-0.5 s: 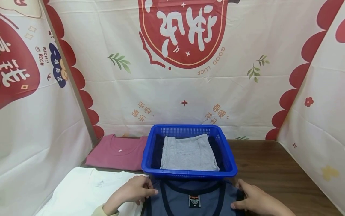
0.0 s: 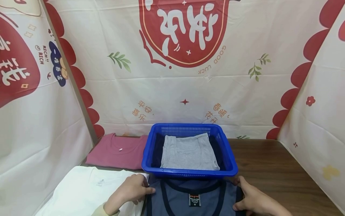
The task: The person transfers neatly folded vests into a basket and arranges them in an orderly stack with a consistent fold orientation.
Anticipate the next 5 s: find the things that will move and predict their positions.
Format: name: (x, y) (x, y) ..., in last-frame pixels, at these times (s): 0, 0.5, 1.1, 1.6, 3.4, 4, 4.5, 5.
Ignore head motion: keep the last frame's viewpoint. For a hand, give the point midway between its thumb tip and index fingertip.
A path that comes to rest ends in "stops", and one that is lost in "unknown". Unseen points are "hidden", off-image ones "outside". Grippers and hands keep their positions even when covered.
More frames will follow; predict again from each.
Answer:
blue-gray vest with navy trim: (194, 202) (194, 203) (195, 203) (195, 204) (203, 205) (202, 192) (198, 168) (197, 153)
left hand: (157, 192) (160, 192) (167, 199) (169, 201) (168, 203) (167, 176) (166, 152) (167, 140)
right hand: (238, 193) (238, 193) (243, 207) (238, 209) unknown

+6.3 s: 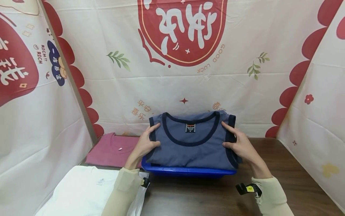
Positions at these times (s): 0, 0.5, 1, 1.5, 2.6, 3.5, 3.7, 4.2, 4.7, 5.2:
left hand: (165, 134) (166, 136) (167, 137) (167, 137) (166, 137) (166, 139) (167, 141) (167, 144) (169, 144) (168, 148)
right hand: (227, 133) (226, 134) (225, 135) (224, 137) (225, 137) (223, 140) (222, 141) (221, 143) (217, 146) (218, 156)

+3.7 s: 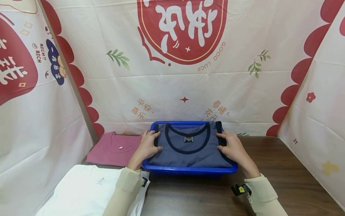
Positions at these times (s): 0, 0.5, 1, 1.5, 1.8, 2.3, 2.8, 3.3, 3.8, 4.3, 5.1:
left hand: (167, 140) (167, 143) (170, 143) (169, 147) (169, 148) (169, 143) (170, 138) (158, 138) (125, 147) (86, 162) (81, 176)
right hand: (223, 140) (222, 142) (218, 145) (219, 155) (218, 155) (216, 147) (207, 145) (175, 176) (155, 193) (147, 193) (142, 196)

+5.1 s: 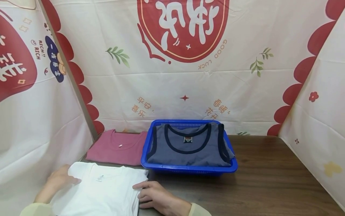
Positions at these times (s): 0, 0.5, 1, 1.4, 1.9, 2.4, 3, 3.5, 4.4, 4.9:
folded white vest: (97, 191) (99, 191) (99, 191) (97, 189) (100, 183) (111, 175) (140, 159) (169, 146) (193, 136) (191, 136)
left hand: (80, 174) (79, 175) (83, 181) (80, 170) (80, 164) (92, 155) (119, 146) (141, 136) (163, 128) (162, 128)
right hand: (141, 195) (136, 195) (138, 192) (138, 189) (139, 180) (150, 173) (182, 152) (213, 138) (236, 127) (234, 127)

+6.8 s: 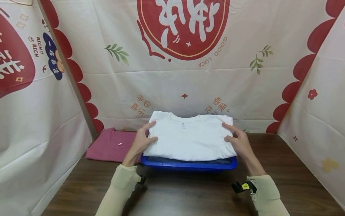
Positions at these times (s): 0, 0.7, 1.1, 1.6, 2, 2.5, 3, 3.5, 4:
left hand: (162, 130) (162, 130) (162, 131) (163, 132) (164, 134) (165, 135) (169, 137) (168, 140) (165, 137)
right hand: (229, 130) (229, 132) (229, 132) (229, 133) (229, 133) (225, 136) (222, 139) (221, 141) (220, 141)

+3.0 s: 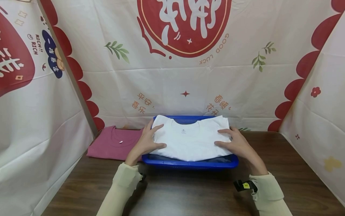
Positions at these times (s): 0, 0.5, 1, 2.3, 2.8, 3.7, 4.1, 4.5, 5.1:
left hand: (170, 135) (169, 139) (166, 136) (155, 126) (146, 131) (103, 141) (104, 146) (103, 147) (105, 149)
right hand: (223, 137) (222, 140) (221, 140) (230, 128) (224, 125) (153, 140) (125, 160) (129, 163) (135, 164)

